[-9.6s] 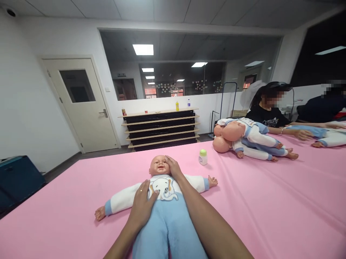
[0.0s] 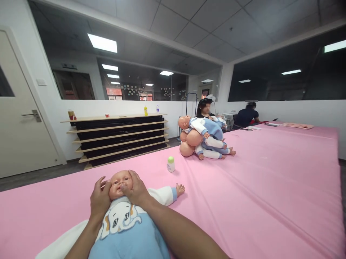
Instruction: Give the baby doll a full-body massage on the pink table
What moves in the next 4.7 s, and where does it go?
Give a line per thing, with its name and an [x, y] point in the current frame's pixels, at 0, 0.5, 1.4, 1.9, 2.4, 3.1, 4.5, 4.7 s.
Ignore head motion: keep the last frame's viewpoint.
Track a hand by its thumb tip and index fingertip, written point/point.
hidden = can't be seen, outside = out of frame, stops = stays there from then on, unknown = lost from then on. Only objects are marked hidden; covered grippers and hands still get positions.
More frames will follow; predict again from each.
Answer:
left hand: [112, 180]/[109, 176] [123, 190]/[113, 176] [120, 191]/[111, 176] [121, 192]/[111, 176] [117, 188]/[112, 176] stops
right hand: [122, 186]/[130, 170] [124, 185]/[129, 173] [122, 191]/[132, 170] [123, 190]/[133, 170] [123, 190]/[133, 170] [126, 185]/[132, 170] [130, 182]/[134, 170] [129, 183]/[134, 170]

